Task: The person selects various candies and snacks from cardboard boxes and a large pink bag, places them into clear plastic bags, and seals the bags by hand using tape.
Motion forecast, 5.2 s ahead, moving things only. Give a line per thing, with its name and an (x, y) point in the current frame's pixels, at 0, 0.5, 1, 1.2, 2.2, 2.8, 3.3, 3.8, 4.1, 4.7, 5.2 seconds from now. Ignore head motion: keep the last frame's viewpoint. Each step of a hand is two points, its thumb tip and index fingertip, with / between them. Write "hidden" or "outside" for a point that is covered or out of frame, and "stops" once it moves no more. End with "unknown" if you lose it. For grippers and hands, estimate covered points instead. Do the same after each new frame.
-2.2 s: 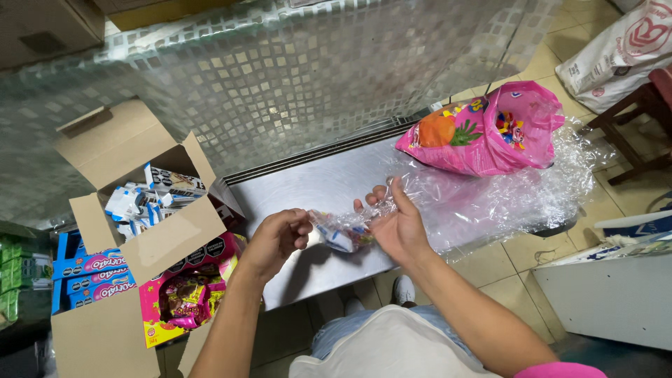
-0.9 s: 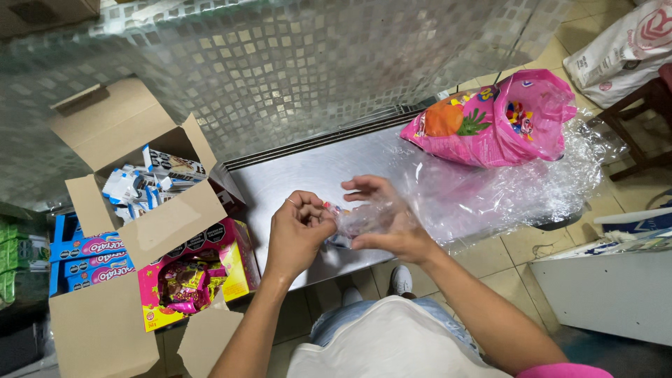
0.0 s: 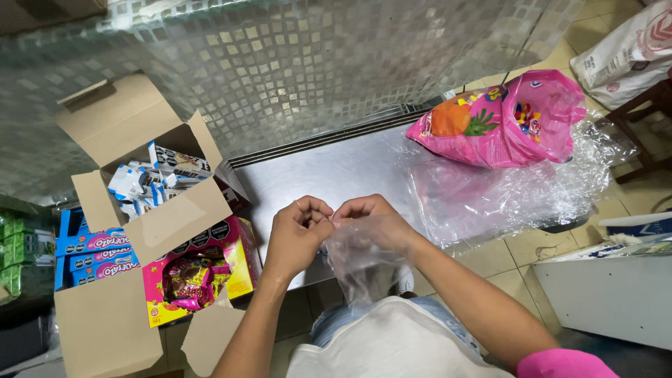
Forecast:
clear plastic bag: (357, 252) (343, 253) (350, 244) (352, 261) (342, 206) (333, 194) (335, 189) (322, 189) (319, 189) (342, 216) (355, 224)
bunch of small wrapped candies: hidden hidden hidden hidden hidden hidden hidden (324, 229) (329, 236) (345, 247) (354, 246)
left hand: (329, 227)/(333, 216) (328, 230)/(326, 216) (322, 218)/(325, 218) (323, 210)/(320, 215) (353, 219)/(334, 223) (321, 197)/(314, 208) (325, 202)/(311, 167) (298, 151)/(309, 161) (284, 159)/(299, 164) (350, 216)/(345, 197) (347, 206)/(344, 205)
right hand: (335, 227)/(332, 226) (333, 232)/(336, 230) (345, 201)/(343, 210) (346, 244)/(345, 215) (353, 190)/(367, 197) (335, 217)/(343, 211) (336, 216)/(343, 216) (360, 198)/(370, 191) (371, 182)/(382, 176) (367, 193)/(370, 169) (361, 197)/(355, 177)

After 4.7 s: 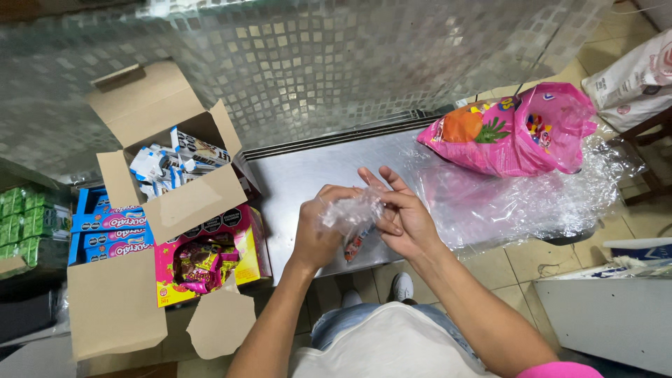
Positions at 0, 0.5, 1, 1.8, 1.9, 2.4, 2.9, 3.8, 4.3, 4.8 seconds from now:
clear plastic bag: (352, 217) (363, 227) (367, 221) (368, 220) (364, 217) (365, 205) (363, 198) (358, 209) (366, 205) (380, 200)
white and blue Hamlet chocolate bar: hidden hidden hidden hidden hidden hidden (358, 191) hidden hidden (340, 206)
bunch of small wrapped candies: (353, 248) (361, 251) (362, 246) (372, 239) (366, 236) (368, 229) (369, 223) (310, 208) (317, 205) (360, 232)
left hand: (361, 217)/(356, 199) (356, 209)/(353, 207) (359, 201)/(368, 178) (358, 187)/(362, 162) (352, 179)/(349, 156) (349, 184)/(342, 164) (352, 191)/(333, 169) (408, 161)/(405, 162) (414, 151)/(407, 157) (350, 208)/(338, 212)
right hand: (377, 197)/(381, 174) (371, 201)/(367, 181) (358, 215)/(367, 191) (370, 184)/(379, 182) (367, 197)/(375, 183) (371, 196)/(366, 193) (411, 145)/(402, 143) (406, 248)/(403, 233) (435, 247)/(428, 239) (410, 224)/(420, 197)

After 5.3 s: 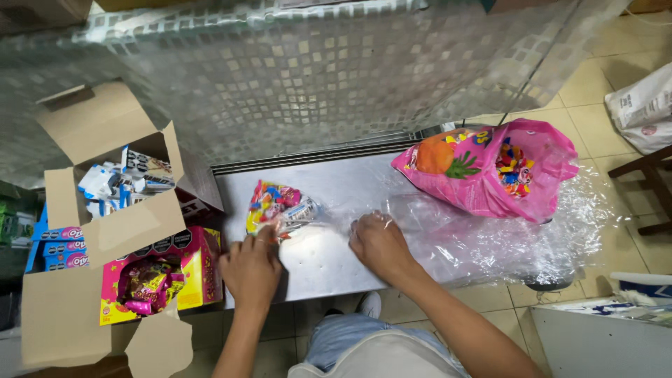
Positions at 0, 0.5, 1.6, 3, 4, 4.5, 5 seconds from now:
clear plastic bag: (320, 217) (305, 251) (327, 239) (328, 237) (325, 228) (311, 250) (311, 250)
white and blue Hamlet chocolate bar: (297, 215) (297, 215) (297, 215) (303, 227) (388, 284) (272, 329) (16, 357)
blue snack packet: hidden hidden hidden hidden (371, 249) (237, 290) (94, 296)
left hand: (274, 252)/(271, 231) (278, 237)/(273, 207) (281, 252)/(265, 213) (295, 238)/(286, 209) (283, 225)/(265, 205) (244, 338)/(257, 316) outside/(18, 369)
right hand: (343, 247)/(357, 237) (348, 301)/(322, 289) (360, 269)/(348, 247) (315, 248)/(318, 230) (407, 283)/(409, 247) (306, 327)/(318, 282) (120, 313)/(86, 304)

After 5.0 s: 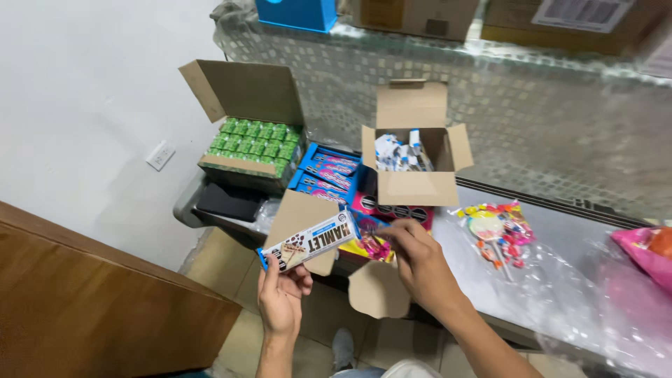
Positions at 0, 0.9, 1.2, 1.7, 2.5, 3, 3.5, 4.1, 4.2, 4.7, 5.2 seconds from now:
clear plastic bag: (536, 278) (536, 278) (536, 278) (536, 278) (534, 266) (538, 275) (542, 269) (548, 263) stops
white and blue Hamlet chocolate bar: (309, 242) (350, 133) (429, 136) hidden hidden hidden hidden hidden hidden hidden hidden
pink and yellow candy packet: (517, 225) (517, 225) (517, 225) (517, 225) (517, 225) (514, 215) (562, 252) (613, 349) outside (436, 284) (382, 241)
left hand: (269, 254)/(293, 252) (324, 128)/(327, 138) (436, 143)/(423, 122) (449, 243)/(447, 216) (578, 330)/(577, 325) (517, 266)/(496, 228) (514, 257)/(487, 223) (513, 263)/(490, 229) (514, 284)/(498, 254) (410, 257)/(411, 259) (364, 236)/(366, 234)
right hand: (393, 245)/(377, 226) (331, 231)/(320, 219) (359, 261)/(357, 252) outside (502, 232)/(510, 225) (503, 238)/(507, 228) (561, 270)/(557, 262) (611, 371)/(633, 371) outside (474, 328)/(494, 313) (462, 367)/(468, 349)

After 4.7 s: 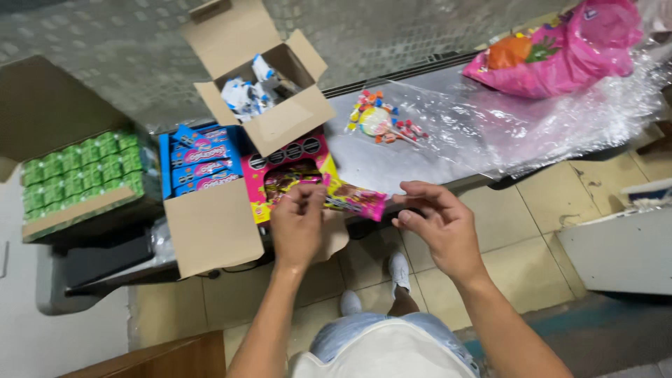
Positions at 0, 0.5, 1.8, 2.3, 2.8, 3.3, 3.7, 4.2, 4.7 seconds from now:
clear plastic bag: (430, 126) (430, 126) (440, 126) (458, 121) stops
pink and yellow candy packet: (355, 201) (292, 193) (284, 194) (284, 194) hidden hidden hidden hidden hidden
round multicolored lollipop: (376, 122) (376, 122) (401, 116) (556, 159) (453, 56) outside outside hidden hidden
left hand: (322, 192)/(323, 193) (273, 199)/(274, 196) (408, 145)/(376, 133) (404, 148)/(369, 136) (347, 81)/(346, 75) outside outside outside outside
right hand: (401, 217)/(410, 194) (411, 251)/(408, 234) (429, 145)/(434, 153) (630, 143)/(616, 150) (575, 4)/(552, 37) outside outside outside (363, 162)/(369, 145)

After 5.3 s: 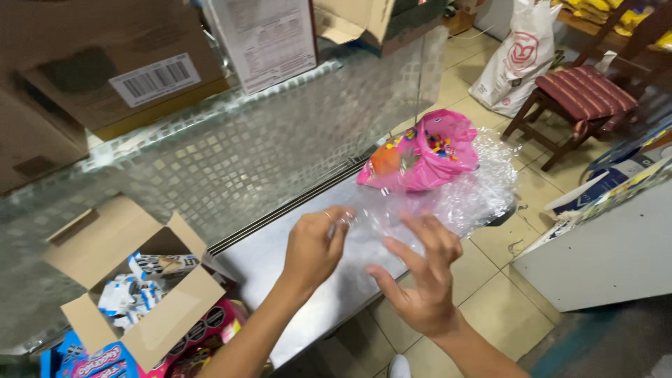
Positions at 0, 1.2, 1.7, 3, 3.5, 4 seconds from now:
clear plastic bag: (373, 220) (612, 139) (575, 117) (586, 203) (526, 243) (437, 236)
bunch of small wrapped candies: hidden (660, 202) (532, 169) hidden hidden hidden
left hand: (346, 221)/(356, 215) (488, 142)/(495, 135) (482, 145)/(488, 134) (545, 163)/(549, 160) (468, 178)/(470, 150) (432, 130)/(432, 128)
right hand: (377, 266)/(394, 246) outside outside/(665, 27) outside (570, 202)/(577, 193) (510, 203)/(522, 208)

